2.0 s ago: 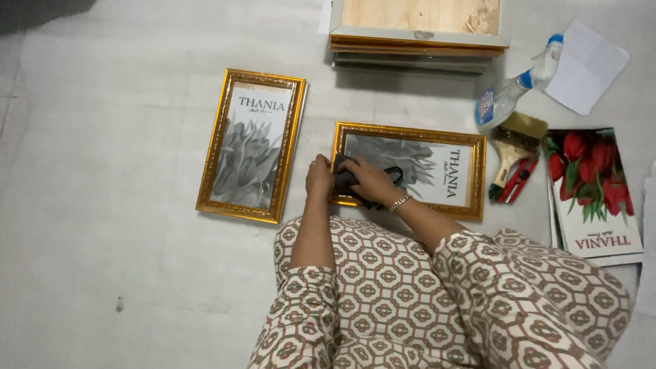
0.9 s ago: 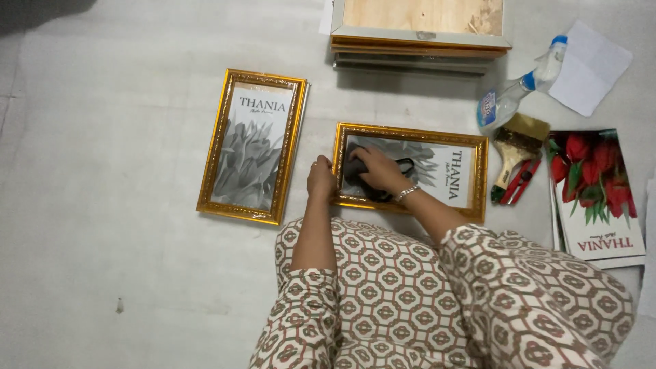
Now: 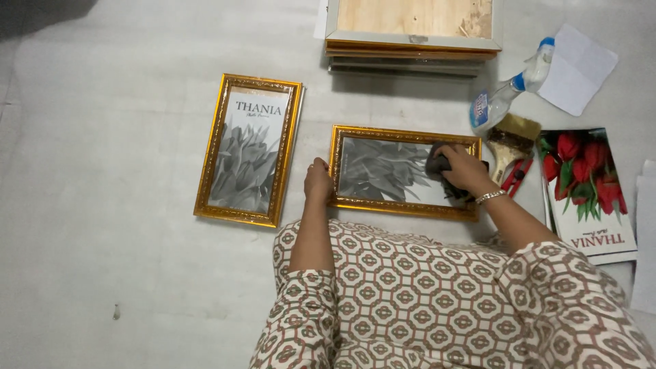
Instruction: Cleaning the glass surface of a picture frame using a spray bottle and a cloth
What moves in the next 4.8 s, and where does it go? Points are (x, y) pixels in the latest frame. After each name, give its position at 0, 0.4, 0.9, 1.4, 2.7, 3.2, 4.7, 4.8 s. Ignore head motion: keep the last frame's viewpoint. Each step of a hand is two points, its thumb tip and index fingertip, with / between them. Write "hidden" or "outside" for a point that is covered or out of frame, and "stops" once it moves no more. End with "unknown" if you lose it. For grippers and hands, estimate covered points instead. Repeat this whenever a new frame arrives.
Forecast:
dark grey cloth: (439, 163) (359, 165) (363, 151) (457, 159) (443, 150) (399, 189) (412, 140) (398, 146)
left hand: (326, 179)/(326, 170) (325, 179)/(325, 169) (323, 176)/(324, 168) (323, 179)/(324, 170) (324, 168)/(316, 162) (329, 166)/(316, 151) stops
right hand: (443, 173)/(436, 152) (365, 170)/(355, 152) (374, 161)/(362, 144) (466, 171)/(462, 153) (452, 162)/(446, 142) (407, 204)/(397, 184) (415, 154)/(412, 132) (402, 161)/(399, 139)

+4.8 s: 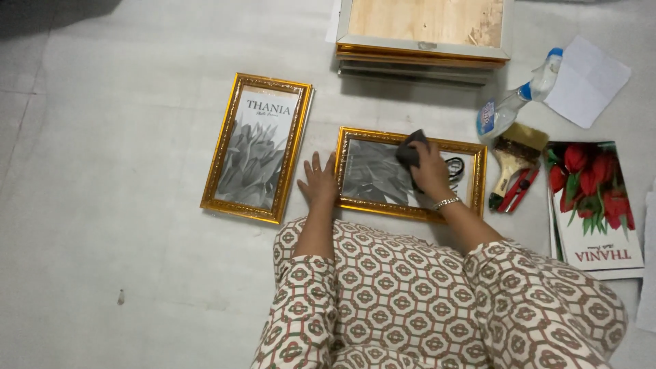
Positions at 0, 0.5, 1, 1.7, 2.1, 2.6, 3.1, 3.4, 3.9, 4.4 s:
dark grey cloth: (411, 151) (376, 169) (361, 183) (360, 153) (350, 179) (353, 153) (361, 165) (387, 136) (391, 179) (407, 178)
right hand: (414, 166)/(412, 144) (393, 179)/(375, 163) (373, 197)/(358, 174) (372, 169)/(359, 148) (365, 181)/(352, 173) (363, 169)/(346, 149) (372, 170)/(355, 162) (396, 151)/(379, 129) (409, 188)/(386, 176) (421, 191)/(402, 175)

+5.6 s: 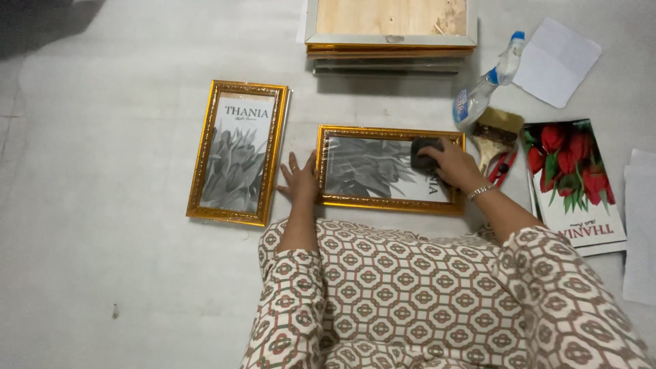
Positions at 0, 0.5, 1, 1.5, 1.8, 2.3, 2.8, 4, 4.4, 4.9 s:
dark grey cloth: (425, 155) (431, 193) (444, 135) (415, 174) (419, 137) (374, 185) (359, 193) (334, 175) (338, 137) (336, 187)
right hand: (439, 169)/(422, 152) (446, 206)/(430, 188) (449, 150)/(446, 131) (432, 187)/(416, 170) (421, 152)/(418, 130) (388, 199)/(372, 182) (372, 204)/(356, 191) (346, 178)/(333, 170) (345, 152)/(332, 132) (344, 203)/(335, 185)

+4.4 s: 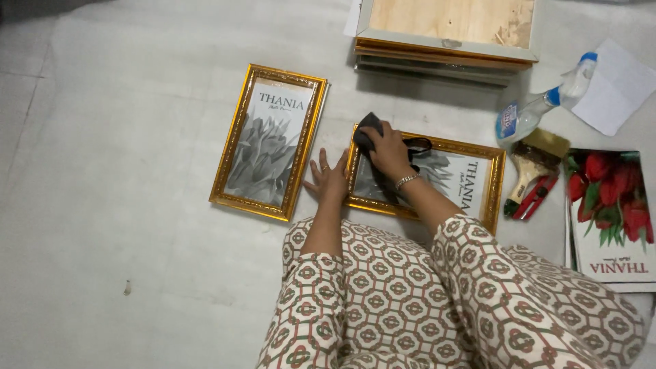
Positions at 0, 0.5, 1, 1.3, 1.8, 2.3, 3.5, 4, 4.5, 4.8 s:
dark grey cloth: (368, 134) (361, 185) (359, 133) (407, 144) (444, 156) (360, 157) (365, 179) (461, 198) (353, 176) (412, 191)
right hand: (373, 151)/(363, 129) (367, 202)/(360, 183) (354, 151)/(349, 131) (416, 159)/(401, 140) (435, 173)/(439, 152) (365, 169)/(355, 154) (376, 187)/(364, 172) (471, 209)/(457, 192) (354, 189)/(347, 170) (424, 204)/(410, 189)

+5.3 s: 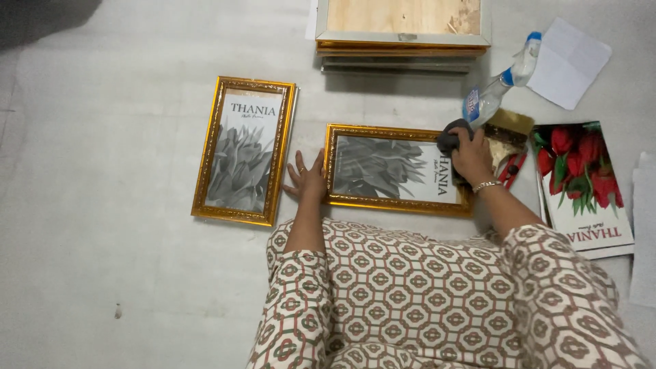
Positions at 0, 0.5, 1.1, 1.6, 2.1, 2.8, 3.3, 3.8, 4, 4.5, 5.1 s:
dark grey cloth: (454, 138) (376, 183) (353, 178) (362, 135) (339, 178) (335, 179) (353, 198) (352, 195) (349, 155) (335, 173) (326, 181)
left hand: (321, 169)/(320, 152) (321, 169)/(321, 153) (320, 169)/(319, 153) (321, 170)/(320, 153) (323, 171)/(322, 154) (321, 170)/(322, 152) (316, 161)/(304, 158) (362, 175)/(356, 155) (353, 160)/(355, 141) (335, 177)/(350, 163) (319, 190)/(334, 179)
right hand: (455, 151)/(454, 132) (390, 200)/(371, 181) (362, 192)/(349, 172) (369, 149)/(358, 128) (349, 183)/(335, 176) (340, 194)/(331, 177) (365, 167)/(368, 144) (424, 148)/(421, 124) (436, 156)/(432, 135) (416, 173)/(423, 164) (428, 177)/(445, 164)

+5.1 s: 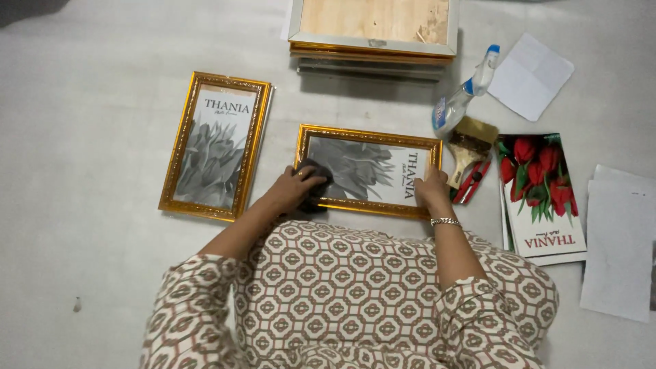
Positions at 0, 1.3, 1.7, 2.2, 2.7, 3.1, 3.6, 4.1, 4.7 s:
dark grey cloth: (315, 180) (354, 139) (383, 194) (392, 148) (411, 168) (418, 174) (423, 168) (374, 138) (354, 142)
left hand: (309, 189)/(323, 179) (352, 142)/(368, 133) (379, 212)/(393, 202) (395, 156)/(406, 149) (409, 178)/(419, 171) (416, 184)/(430, 175) (417, 176)/(435, 168) (371, 144)/(386, 134) (360, 151)/(365, 133)
right hand: (417, 180)/(433, 167) (415, 180)/(427, 167) (415, 179)/(426, 166) (428, 165)/(440, 160) (445, 154)/(445, 160) (459, 160)/(446, 167) (458, 159)/(451, 168) (447, 157)/(445, 161) (434, 156)/(441, 161)

